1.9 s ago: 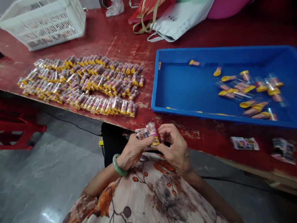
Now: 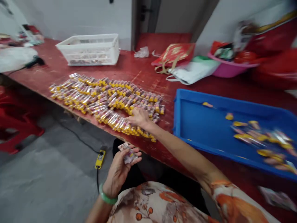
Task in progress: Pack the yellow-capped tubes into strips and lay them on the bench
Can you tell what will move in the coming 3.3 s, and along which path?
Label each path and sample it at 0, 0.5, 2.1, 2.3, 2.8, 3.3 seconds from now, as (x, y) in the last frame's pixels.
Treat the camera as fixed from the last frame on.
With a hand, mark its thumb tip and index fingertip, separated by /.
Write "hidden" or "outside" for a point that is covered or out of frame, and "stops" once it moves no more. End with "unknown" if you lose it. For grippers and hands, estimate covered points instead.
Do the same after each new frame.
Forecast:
stack of printed plastic sleeves: (128, 153) (156, 156) (179, 150) (178, 149) (185, 151) (181, 149)
yellow-capped tube: hidden hidden (233, 129) (244, 131) (206, 171) (214, 170)
left hand: (132, 149)/(134, 147) (165, 156)/(163, 156) (191, 151)/(183, 147) (190, 151)/(182, 147) (198, 153)/(192, 150) (192, 146)/(184, 144)

